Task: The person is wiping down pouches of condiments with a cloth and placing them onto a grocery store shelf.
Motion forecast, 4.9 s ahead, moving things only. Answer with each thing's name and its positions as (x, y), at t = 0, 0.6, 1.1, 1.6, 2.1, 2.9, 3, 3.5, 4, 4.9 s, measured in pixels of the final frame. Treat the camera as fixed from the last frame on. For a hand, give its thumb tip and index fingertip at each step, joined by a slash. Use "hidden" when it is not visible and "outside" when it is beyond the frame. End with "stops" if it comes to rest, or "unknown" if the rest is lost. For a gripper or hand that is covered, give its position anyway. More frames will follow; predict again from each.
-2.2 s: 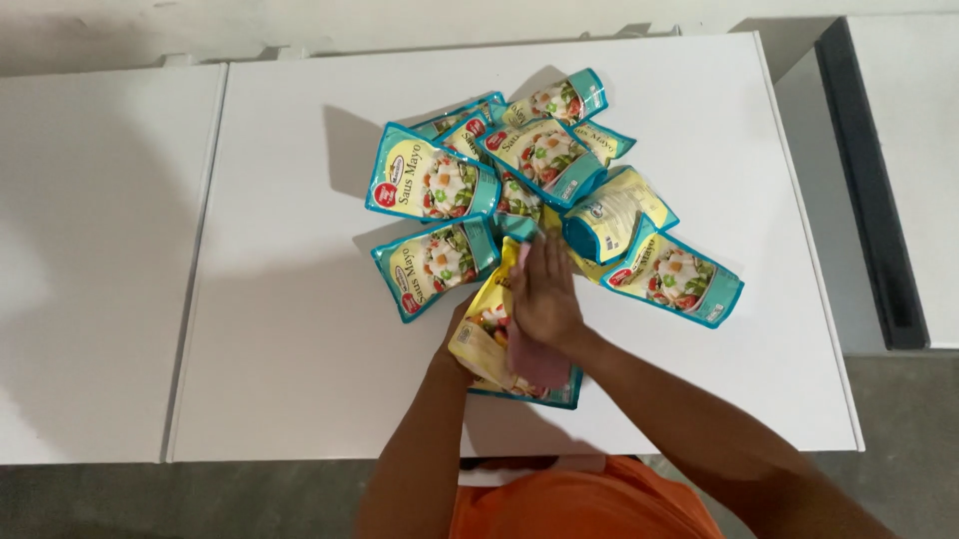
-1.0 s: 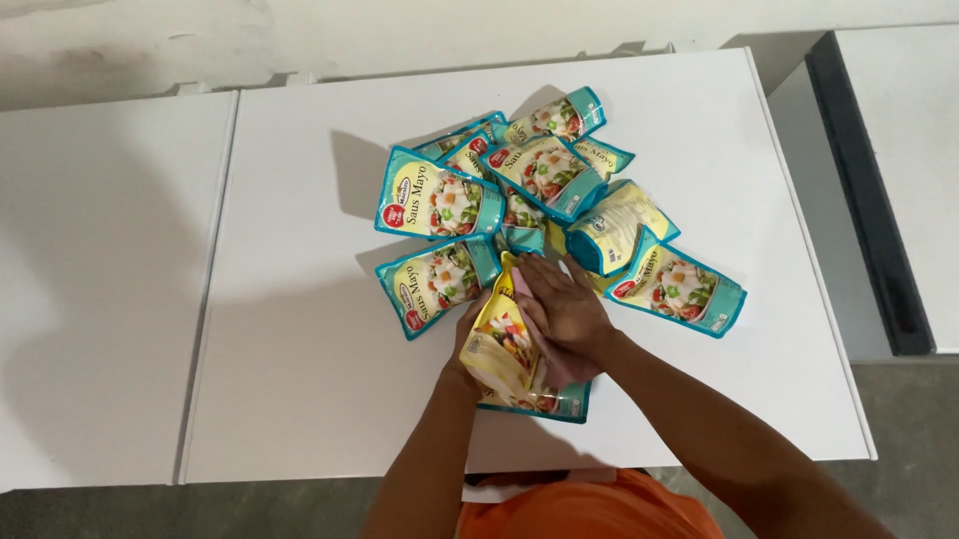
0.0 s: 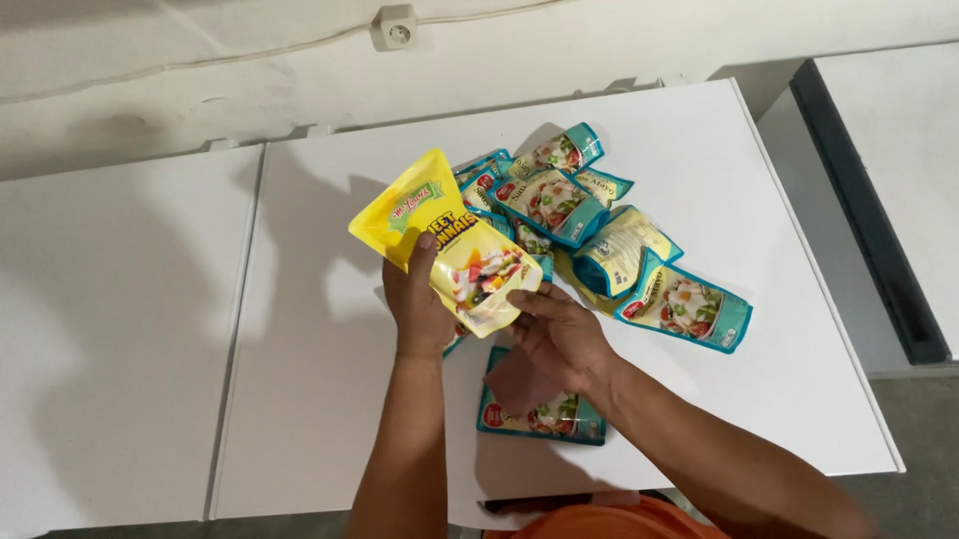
yellow sweet mayonnaise pouch: (445, 246) (455, 232) (425, 202) (436, 208) (466, 176) outside outside outside outside outside
left hand: (421, 245)/(420, 211) (429, 218)/(428, 193) (392, 176)/(400, 162) (390, 160)/(414, 156) (413, 102)/(439, 109) outside outside outside outside outside
right hand: (519, 291)/(515, 281) (568, 260)/(527, 266) (485, 280)/(469, 275) (477, 266)/(476, 254) (482, 240)/(478, 229) outside outside outside outside outside

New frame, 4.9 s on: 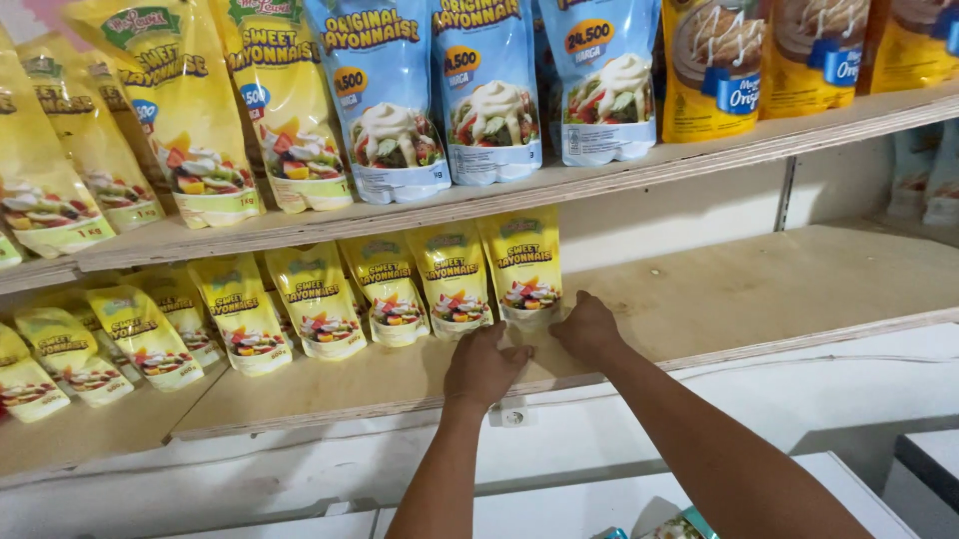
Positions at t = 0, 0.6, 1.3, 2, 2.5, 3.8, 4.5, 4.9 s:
left hand: (530, 349)/(505, 328) (555, 375)/(547, 358) outside outside outside outside outside outside
right hand: (553, 329)/(582, 293) (667, 398)/(685, 339) outside outside outside outside outside outside

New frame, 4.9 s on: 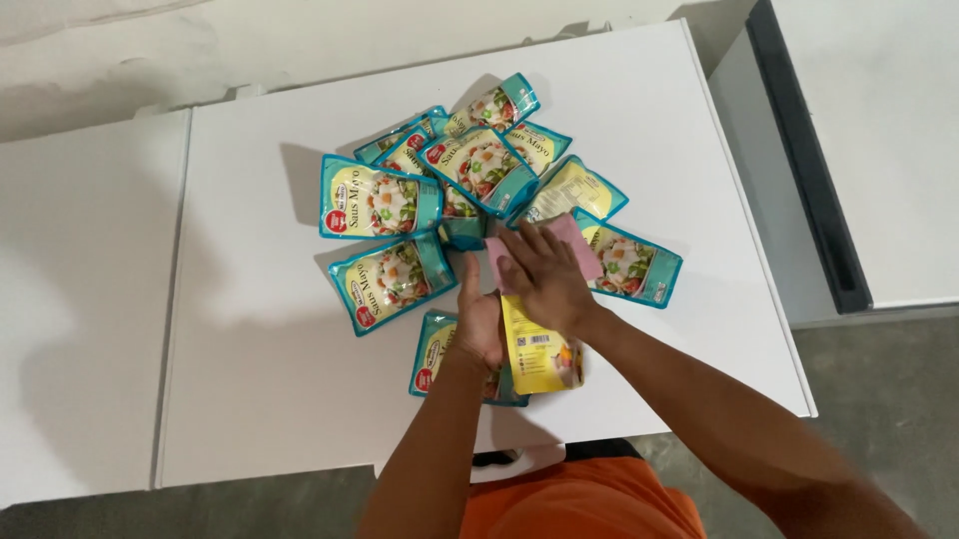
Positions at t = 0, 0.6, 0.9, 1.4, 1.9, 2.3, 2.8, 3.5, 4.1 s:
yellow sweet mayonnaise pouch: (539, 329) (551, 260) (536, 281) (520, 306) (516, 310) (456, 222) (479, 229) (460, 227) (452, 214)
pink cloth: (548, 252) (556, 242) (561, 237) (568, 228) (601, 230) stops
left hand: (466, 257)/(537, 268) (503, 225)/(519, 208) (509, 262)/(532, 262) (505, 286)/(532, 292) (490, 271)/(522, 279) (446, 223)/(466, 212) (459, 217)/(484, 206) (409, 213)/(450, 170) (408, 200)/(446, 149)
right hand: (497, 272)/(494, 236) (540, 231)/(523, 229) (561, 214)/(531, 223) (522, 244)/(505, 233) (536, 281)/(519, 264) (528, 316)/(531, 284) (507, 295)/(493, 271) (510, 302)/(489, 272) (512, 303)/(501, 281)

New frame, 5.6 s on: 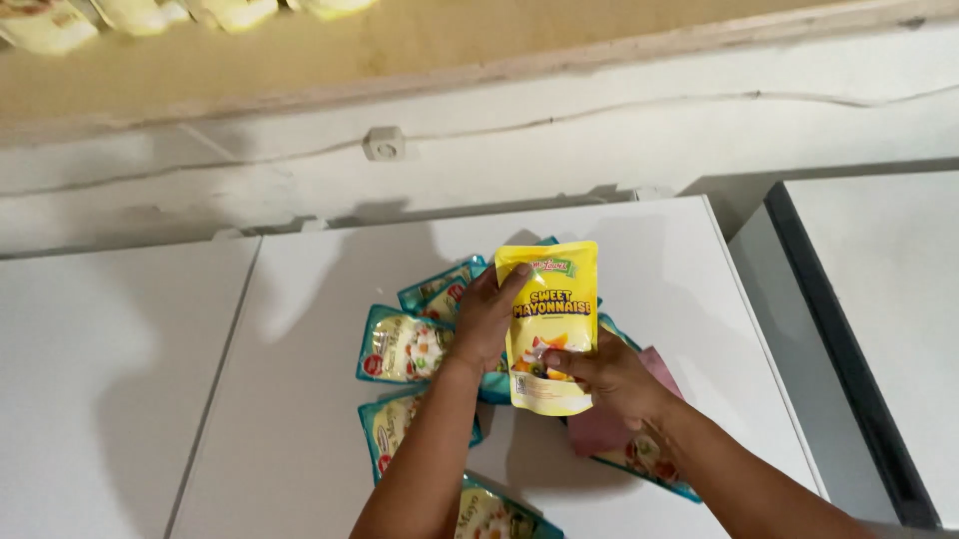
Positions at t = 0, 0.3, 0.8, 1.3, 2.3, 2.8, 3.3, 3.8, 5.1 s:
yellow sweet mayonnaise pouch: (548, 326) (527, 245) outside outside outside outside outside outside hidden
left hand: (523, 266)/(532, 265) (484, 168)/(502, 172) outside outside (451, 70)/(419, 35) (458, 64)/(438, 39) (457, 65)/(442, 45) (454, 74)/(451, 70) (538, 356)/(507, 308)
right hand: (547, 356)/(544, 337) (528, 281)/(527, 268) (481, 68)/(476, 48) (470, 39)/(479, 26) outside outside outside (502, 66)/(512, 24) (550, 343)/(523, 307)

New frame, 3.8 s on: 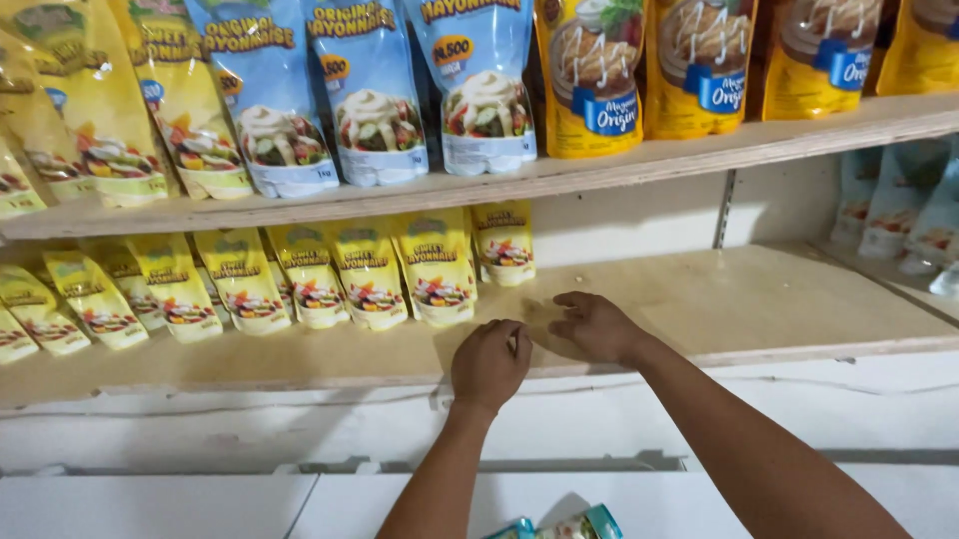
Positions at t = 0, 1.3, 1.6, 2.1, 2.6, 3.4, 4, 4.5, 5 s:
teal Saus Mayo pouch: outside outside (542, 513) (561, 526) outside outside (574, 523) (586, 535) outside
left hand: (523, 334)/(520, 331) outside outside/(549, 538) outside outside outside outside outside outside
right hand: (555, 327)/(561, 299) outside outside outside outside outside outside (631, 523)/(605, 534) (625, 513)/(583, 526)

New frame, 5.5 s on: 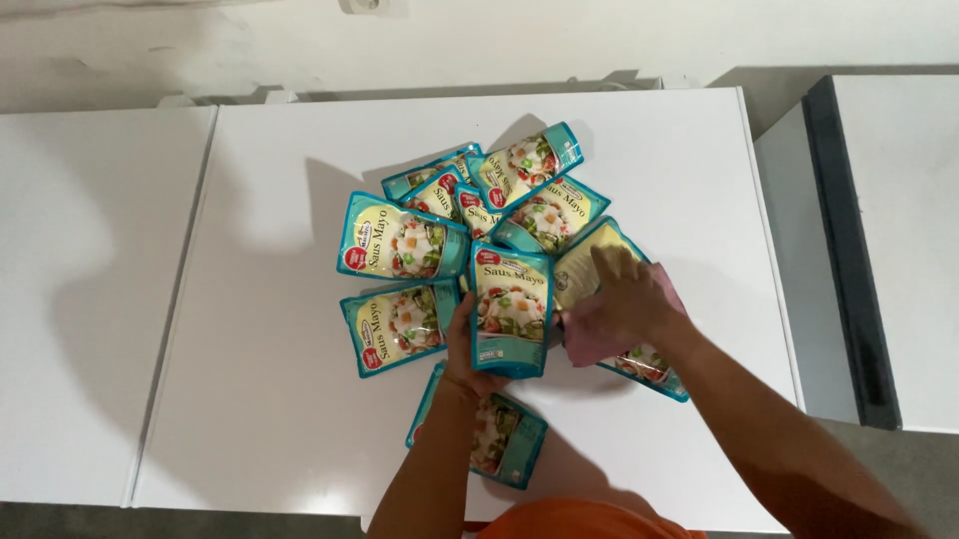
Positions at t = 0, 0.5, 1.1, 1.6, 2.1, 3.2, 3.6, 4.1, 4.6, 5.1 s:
pink cloth: (614, 319) (617, 300) (534, 293) (594, 289) (559, 276) (544, 303) (536, 298) (532, 324) (562, 257) (615, 247)
teal Saus Mayo pouch: (509, 310) (499, 309) (524, 297) (556, 303) (520, 315) (515, 333) (516, 326) (502, 322) (530, 332) (567, 317)
left hand: (468, 292)/(529, 285) (450, 286)/(508, 271) (483, 278)/(536, 264) (542, 286)/(541, 256) (512, 282)/(521, 255) (476, 274)/(510, 262) (484, 280)/(514, 272) (454, 301)/(489, 285) (480, 286)/(525, 264) (566, 266)/(537, 211)
right hand: (568, 327)/(587, 245) (607, 306)/(596, 288) (526, 276)/(545, 243) (577, 251)/(541, 251) (533, 264)/(534, 217) (522, 339)/(501, 263) (516, 323)/(499, 270) (510, 335)/(489, 287) (579, 240)/(522, 236) (619, 235)/(550, 232)

